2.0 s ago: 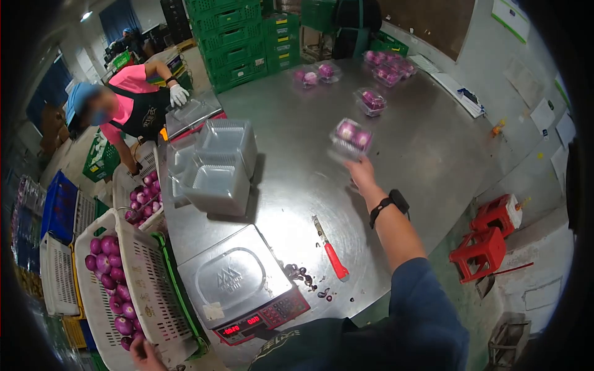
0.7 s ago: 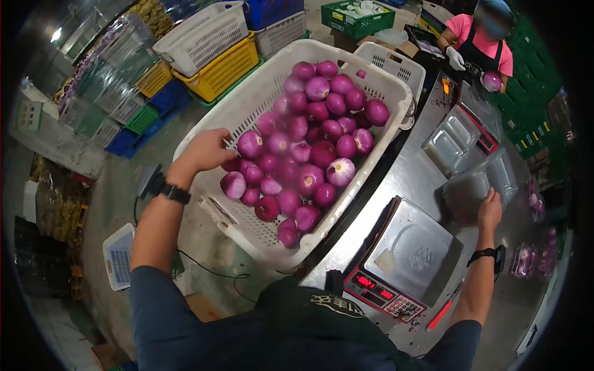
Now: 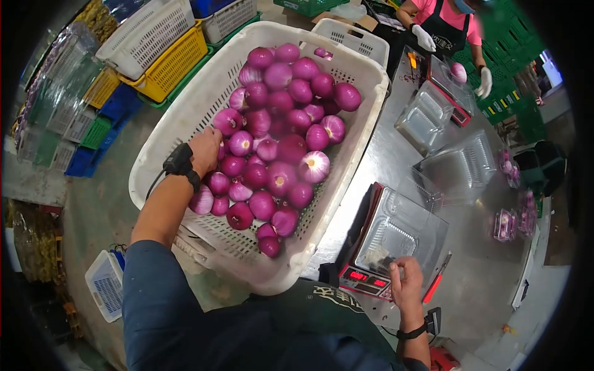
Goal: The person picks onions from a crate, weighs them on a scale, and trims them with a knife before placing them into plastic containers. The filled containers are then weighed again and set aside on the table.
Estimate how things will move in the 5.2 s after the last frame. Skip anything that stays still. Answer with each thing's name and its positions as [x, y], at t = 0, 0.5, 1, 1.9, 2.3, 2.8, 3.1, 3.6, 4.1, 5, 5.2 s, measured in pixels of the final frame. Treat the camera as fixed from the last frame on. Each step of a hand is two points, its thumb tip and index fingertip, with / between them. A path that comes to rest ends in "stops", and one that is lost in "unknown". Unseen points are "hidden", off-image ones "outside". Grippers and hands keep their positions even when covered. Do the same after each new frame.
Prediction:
clear plastic clamshell box: [401, 232] [403, 229] [403, 229] [403, 229] [403, 229] [403, 229] [403, 229] [406, 239] [397, 243] [466, 245] [494, 233]
large purple onion: [214, 150] [276, 138] [415, 242] [396, 249] [396, 249] [396, 249] [396, 249] [396, 249] [396, 249] [467, 246] [495, 232]
purple onion with pale root end: hidden hidden hidden hidden [258, 172] [350, 244] [378, 311] [360, 293] [365, 286] [433, 299] [444, 289]
left hand: [211, 158]/[215, 135] [263, 119]/[289, 131] [235, 144]/[234, 130] [234, 195]/[221, 172] [267, 185]/[259, 159] [348, 273]/[357, 205] [374, 323]/[384, 284] [372, 273]/[370, 271] [376, 267]/[376, 270] [441, 289]/[439, 285] [444, 302]/[447, 275]
right hand: [394, 265]/[398, 266] [348, 237]/[382, 197] [398, 250]/[431, 227] [425, 270]/[437, 263] [434, 286]/[443, 282] [415, 288]/[431, 276] [438, 271]/[447, 258] [434, 259]/[451, 236] [421, 285]/[422, 274] [482, 260]/[473, 257] [498, 245]/[495, 244]

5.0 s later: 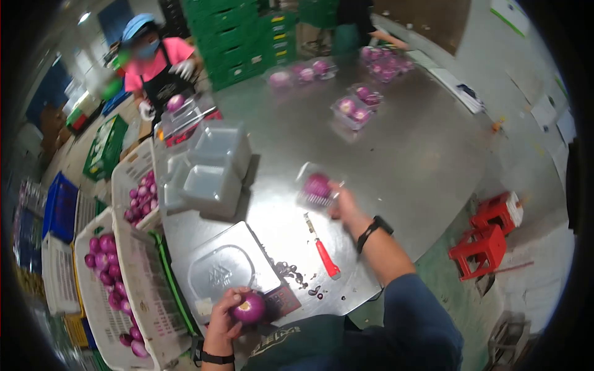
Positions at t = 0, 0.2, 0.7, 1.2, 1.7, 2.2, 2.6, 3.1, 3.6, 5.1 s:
clear plastic clamshell box: [317, 186] [337, 137] [329, 126] stops
large purple onion: [317, 186] [336, 136] [329, 123] stops
purple onion with pale root end: [248, 307] [242, 298] [241, 299] [242, 312] [169, 326] [151, 364] outside [114, 356] [146, 320] [235, 288]
clear plastic clamshell box: hidden hidden hidden hidden hidden hidden [205, 167] [205, 269] stops
pale pink onion: [140, 348] [140, 348] [140, 348] [140, 348] [140, 348] [140, 348] [140, 348] [140, 348] [140, 348] [107, 336]
left hand: [238, 296]/[245, 290] [245, 306]/[236, 279] [248, 312]/[227, 282] [250, 331]/[230, 304] [161, 334]/[158, 318] [144, 369]/[134, 352] outside/[128, 369] [101, 361]/[99, 349] [110, 339]/[122, 321] [111, 350]/[101, 324]
right hand: [330, 182]/[327, 189] [335, 146]/[341, 145] [238, 302]/[229, 286] [239, 318]/[240, 317] [354, 242]/[359, 246] [214, 214]/[211, 207] [190, 191]/[200, 188] [204, 281]/[208, 280] [134, 347]/[113, 319] [202, 305]/[214, 278]

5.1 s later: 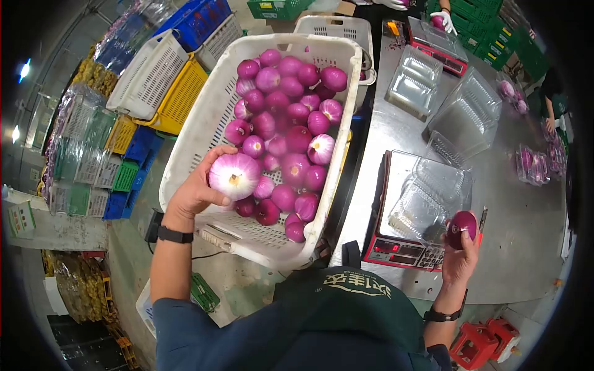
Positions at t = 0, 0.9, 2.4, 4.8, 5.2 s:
purple onion with pale root end: [461, 229] [460, 234] [434, 217] hidden [539, 170]
clear plastic clamshell box: [427, 190] [427, 190] [427, 198] hidden [531, 166]
pale pink onion: [234, 176] [391, 214] [417, 212] hidden [537, 157]
left hand: [231, 205]/[238, 153] [388, 224]/[399, 195] [398, 230]/[389, 218] unknown
right hand: [466, 233]/[472, 212] [469, 252]/[470, 228] [466, 194]/[467, 185] unknown

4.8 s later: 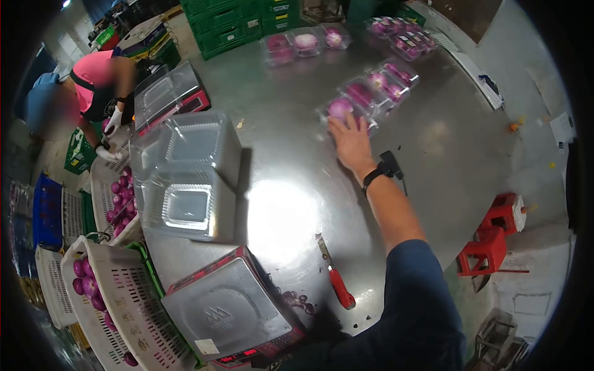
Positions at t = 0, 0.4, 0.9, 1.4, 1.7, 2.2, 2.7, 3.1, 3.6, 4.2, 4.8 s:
clear plastic clamshell box: hidden hidden [184, 183] [174, 186] [199, 316] stops
purple onion with white patch: hidden hidden hidden hidden hidden [125, 363] outside outside outside outside outside
streaked purple onion: hidden hidden hidden hidden hidden hidden hidden hidden hidden [132, 360] [105, 358]
dark purple onion: hidden hidden hidden hidden hidden hidden hidden hidden hidden [136, 366] outside

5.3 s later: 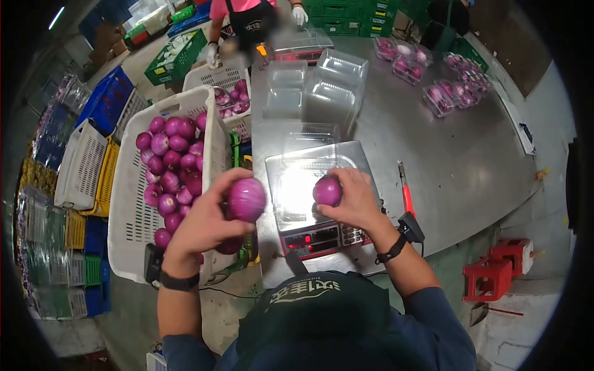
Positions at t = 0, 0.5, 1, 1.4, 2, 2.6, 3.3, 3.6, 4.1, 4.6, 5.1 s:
clear plastic clamshell box: [306, 181] [306, 181] [306, 181] [306, 181] [306, 181] [306, 181] [311, 189] [312, 184] [315, 203] [372, 198] [466, 140]
purple onion with white patch: [327, 191] [339, 207] [339, 189] [339, 189] [336, 202] [334, 210] [335, 211] [335, 211] [336, 213] [398, 204] [482, 142]
streaked purple onion: [245, 198] [307, 213] [308, 210] [374, 175] [313, 193] [317, 194] [317, 194] [317, 195] [327, 193] [391, 184] [483, 136]
dark purple onion: [228, 241] [298, 223] [303, 217] [307, 213] [306, 214] [305, 212] [303, 217] [303, 219] [310, 212] [375, 197] [476, 134]
left hand: [249, 229]/[248, 176] [310, 220]/[312, 202] [302, 182]/[310, 182] [277, 198]/[262, 186] [313, 220]/[300, 203] [314, 220]/[303, 201] [257, 218]/[257, 216] [280, 236]/[278, 233] [294, 230]/[291, 230] [358, 210]/[353, 202] [319, 204]/[312, 198]
right hand: [324, 205]/[331, 174] [336, 220]/[336, 194] [314, 229]/[311, 191] [369, 180]/[376, 163] [318, 200]/[316, 180] [330, 215]/[334, 195] [344, 147]/[346, 149] [338, 156]/[338, 142] [360, 224]/[358, 204] [408, 198]/[406, 189] [471, 143]/[470, 146]

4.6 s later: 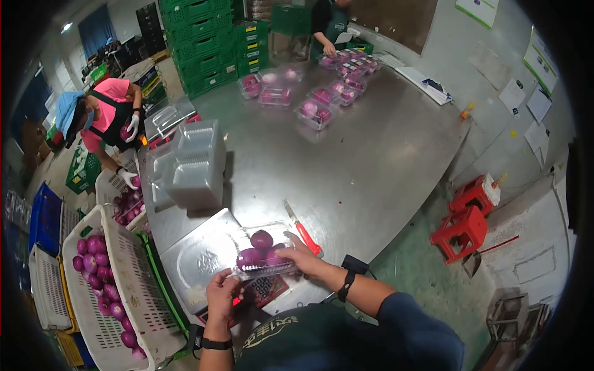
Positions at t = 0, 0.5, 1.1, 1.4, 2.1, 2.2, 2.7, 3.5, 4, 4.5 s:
clear plastic clamshell box: [265, 252] [358, 136] [366, 109] stops
purple onion with white patch: [278, 256] [365, 137] hidden hidden hidden hidden hidden hidden hidden hidden
streaked purple onion: [262, 240] [364, 129] hidden hidden hidden hidden hidden hidden hidden hidden
dark purple onion: [250, 260] [354, 132] hidden hidden hidden hidden hidden hidden hidden hidden
clear plastic clamshell box: hidden hidden [195, 155] [200, 161] [202, 259] stops
large dark red onion: hidden hidden hidden [101, 299] [124, 288] [124, 289] [106, 296] [200, 269] [204, 268] [205, 271]
left hand: [236, 280]/[232, 272] [193, 290]/[189, 285] [109, 331]/[107, 328] [96, 330]/[94, 328] [132, 296]/[119, 281] [131, 296]/[118, 282] [92, 298]/[104, 289] [82, 275]/[77, 272] [95, 294]/[91, 291] [131, 329]/[128, 321]
right hand: [278, 250]/[285, 235] [351, 145]/[355, 147] [182, 183]/[188, 182] [179, 182]/[191, 181] [182, 305]/[180, 298] [177, 305]/[173, 295] [123, 315]/[106, 287] [169, 285]/[185, 259] [174, 285]/[185, 261] [172, 290]/[185, 261]

